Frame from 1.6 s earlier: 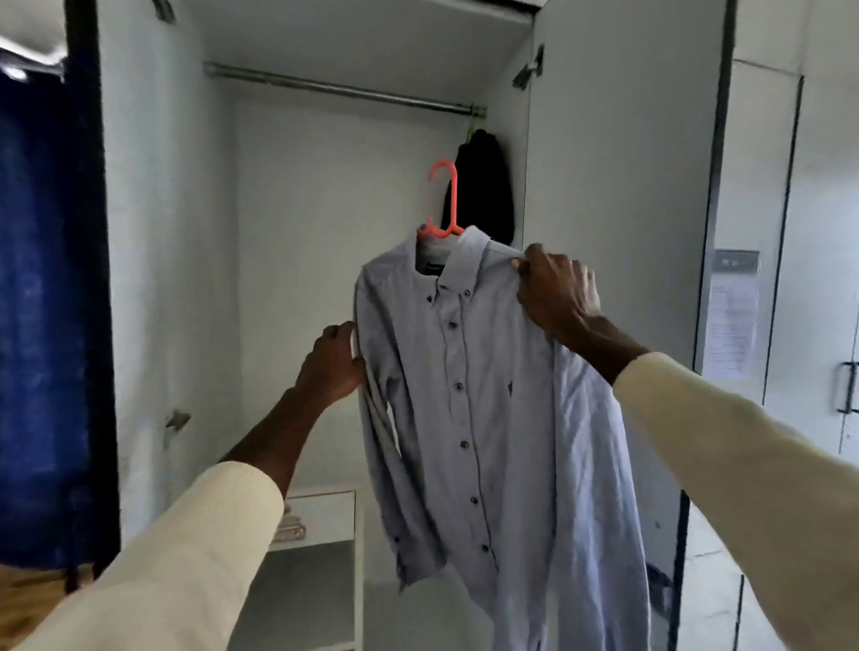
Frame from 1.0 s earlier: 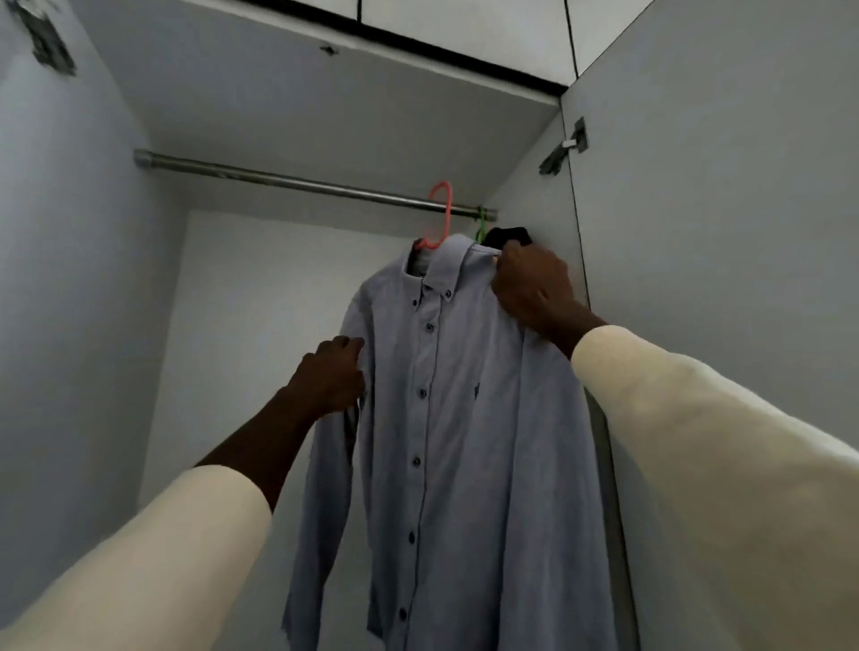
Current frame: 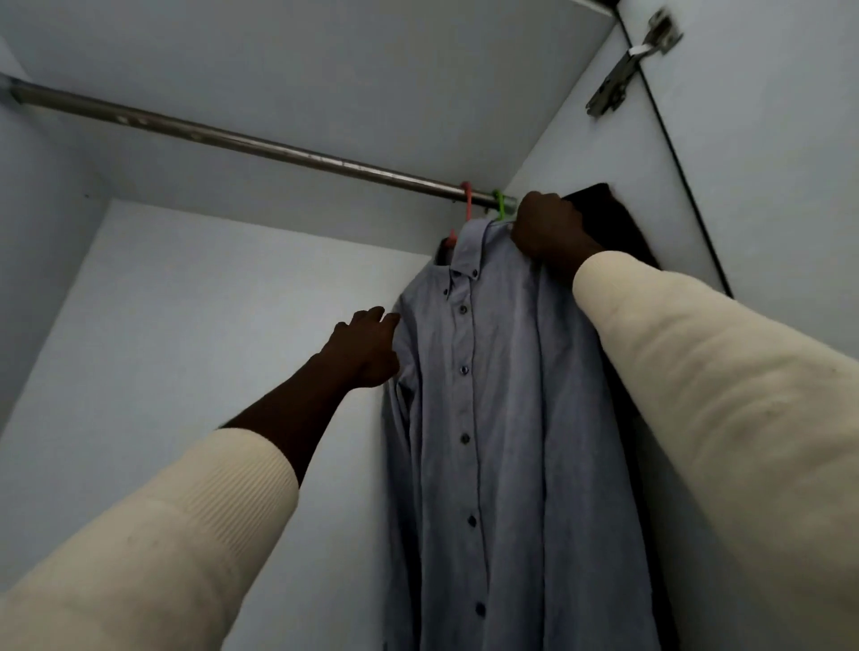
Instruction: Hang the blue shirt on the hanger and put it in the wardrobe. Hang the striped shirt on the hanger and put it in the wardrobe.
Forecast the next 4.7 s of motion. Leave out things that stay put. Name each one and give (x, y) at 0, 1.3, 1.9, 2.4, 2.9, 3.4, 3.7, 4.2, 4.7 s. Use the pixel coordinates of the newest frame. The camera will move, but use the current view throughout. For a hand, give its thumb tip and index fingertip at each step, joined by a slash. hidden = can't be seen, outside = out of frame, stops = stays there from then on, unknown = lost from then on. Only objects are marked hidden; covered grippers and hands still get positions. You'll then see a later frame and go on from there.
blue button-up shirt: (510, 436) outside hidden hidden hidden hidden hidden hidden hidden

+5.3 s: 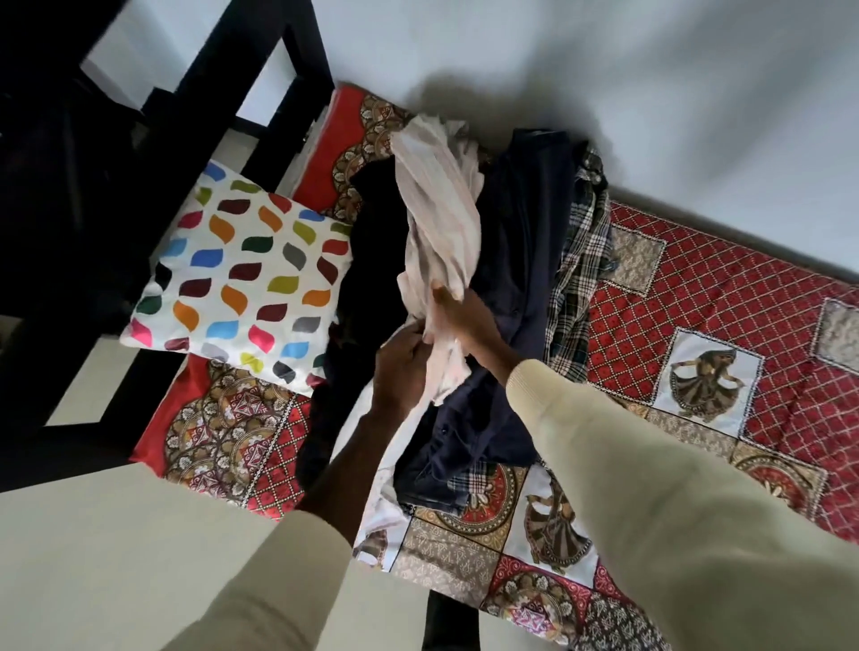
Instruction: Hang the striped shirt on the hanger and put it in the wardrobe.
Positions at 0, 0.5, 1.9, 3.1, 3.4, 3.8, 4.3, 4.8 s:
pink and white striped shirt: (432, 289) (463, 369) outside outside outside outside outside outside
left hand: (426, 339)/(432, 327) (423, 299)/(440, 319) unknown
right hand: (434, 286)/(444, 300) (526, 382)/(497, 349) unknown

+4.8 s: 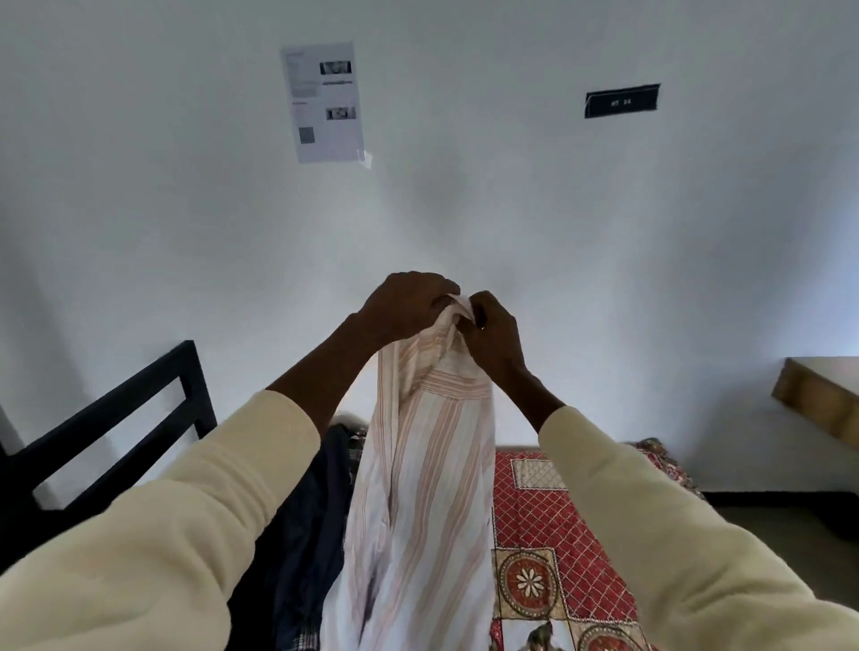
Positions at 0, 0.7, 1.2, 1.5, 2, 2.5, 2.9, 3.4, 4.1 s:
pink and white striped shirt: (427, 490) (472, 440) (457, 447) (447, 457) (452, 502) (478, 537) (496, 584) (571, 616) outside
left hand: (446, 294)/(452, 290) (448, 244)/(449, 238) (447, 275)/(446, 268) (413, 291)/(411, 284) (369, 364)/(377, 342) (399, 433)/(395, 432) (443, 457)/(436, 452) (521, 565)/(507, 526) (504, 533)/(519, 531)
right hand: (456, 315)/(472, 323) (480, 254)/(483, 252) (490, 331)/(492, 322) (539, 361)/(532, 357) (514, 413)/(514, 401) (569, 444)/(574, 437) (592, 435)/(579, 424) (646, 447)/(633, 435) (683, 530)/(677, 515)

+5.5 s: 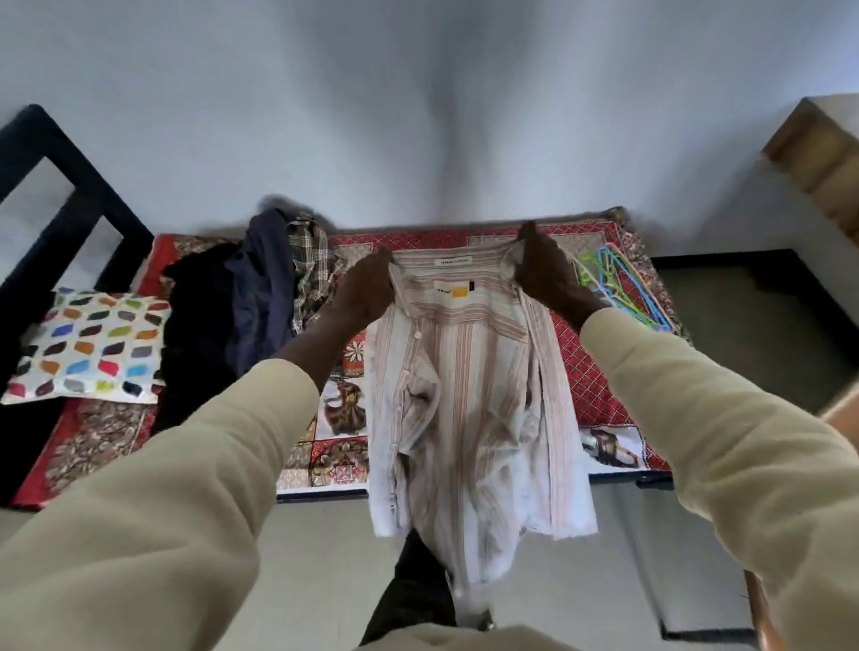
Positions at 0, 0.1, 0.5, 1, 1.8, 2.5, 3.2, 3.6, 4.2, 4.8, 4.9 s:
pink and white striped shirt: (467, 403) (456, 369) (442, 341) (445, 363) (447, 370) (454, 379) (452, 381) (449, 390) (452, 374) stops
left hand: (400, 275)/(391, 266) (391, 261)/(385, 242) (393, 265)/(394, 269) (410, 298)/(404, 289) (434, 418)/(439, 420) (336, 397)/(326, 404) (443, 495)/(433, 481) (380, 517)/(373, 518) (457, 383)/(460, 381) (417, 308)/(417, 305) (410, 298)/(403, 293)
right hand: (522, 259)/(519, 244) (514, 256)/(520, 232) (481, 259)/(482, 263) (474, 302)/(483, 283) (423, 398)/(429, 409) (434, 442)/(447, 420) (456, 461)/(463, 440) (456, 471)/(454, 468) (507, 419)/(509, 407) (490, 306)/(496, 316) (484, 288)/(503, 294)

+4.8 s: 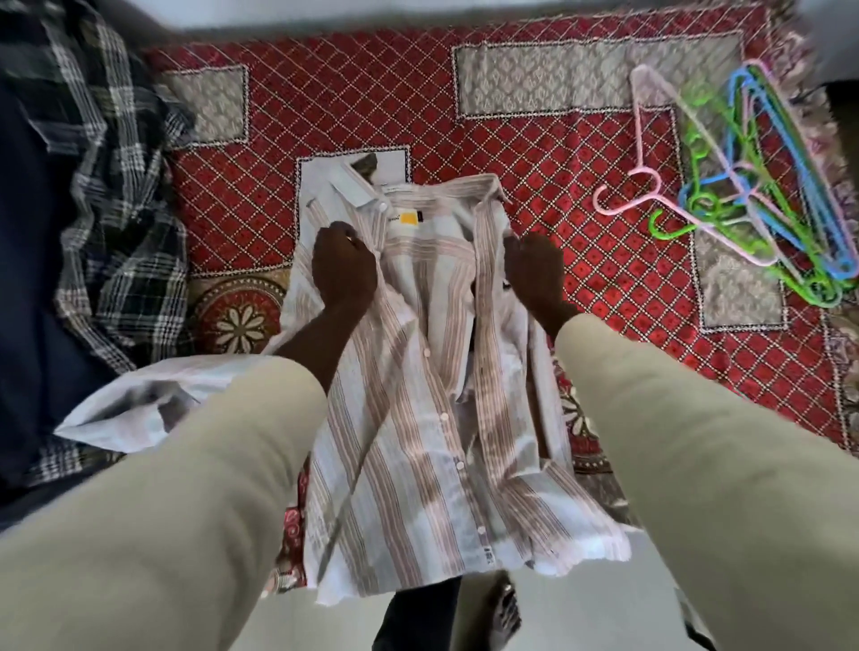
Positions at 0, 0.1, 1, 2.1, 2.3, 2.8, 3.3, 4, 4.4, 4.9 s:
pink and white striped shirt: (429, 383) (426, 384) (438, 313) (441, 290) (441, 290) (441, 290) (441, 290) (432, 317) (437, 316) (446, 301)
light pink plastic hanger: (682, 174) (682, 174) (682, 174) (682, 174) (675, 166) (619, 82) (410, 165) (388, 162) (408, 155) (425, 165)
left hand: (348, 244)/(349, 233) (332, 216)/(316, 202) (376, 183)/(365, 157) (636, 235)/(627, 230) (640, 235)/(633, 225) (582, 154)/(538, 107) (365, 116)/(363, 137) (354, 91)/(348, 117) (383, 92)/(381, 116) (406, 105)/(403, 126)
right hand: (511, 234)/(519, 252) (498, 189)/(534, 199) (503, 164)/(510, 103) (726, 246)/(728, 233) (741, 233)/(731, 225) (725, 145)/(711, 135) (494, 132)/(500, 130) (518, 168)/(529, 159) (532, 166)/(546, 133) (500, 136)/(486, 140)

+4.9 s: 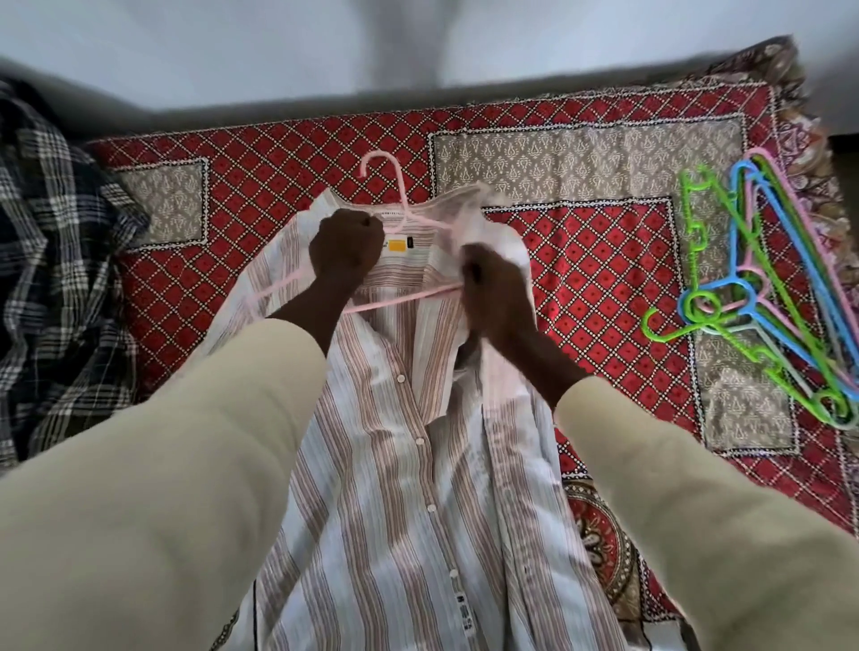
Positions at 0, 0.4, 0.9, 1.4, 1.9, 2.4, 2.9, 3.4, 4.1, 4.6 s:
pink and white striped shirt: (419, 436) (410, 435) (407, 425) (410, 418) (397, 411) (397, 419) (400, 419) (404, 445) (412, 493) (408, 492)
light pink plastic hanger: (403, 251) (407, 246) (403, 239) (403, 240) (409, 227) (404, 228) (389, 244) stops
left hand: (372, 217)/(371, 233) (380, 221)/(383, 218) (351, 215)/(320, 225) (336, 226)/(318, 225) (247, 198)/(261, 201) (342, 271)/(338, 268) (441, 517)/(415, 543) outside outside outside
right hand: (475, 263)/(459, 263) (444, 255)/(443, 230) (420, 212)/(413, 209) (420, 219)/(417, 220) (435, 206)/(436, 210) (413, 214)/(445, 201) (477, 500)/(491, 485) (518, 631)/(553, 623) outside/(567, 644) outside/(558, 645)

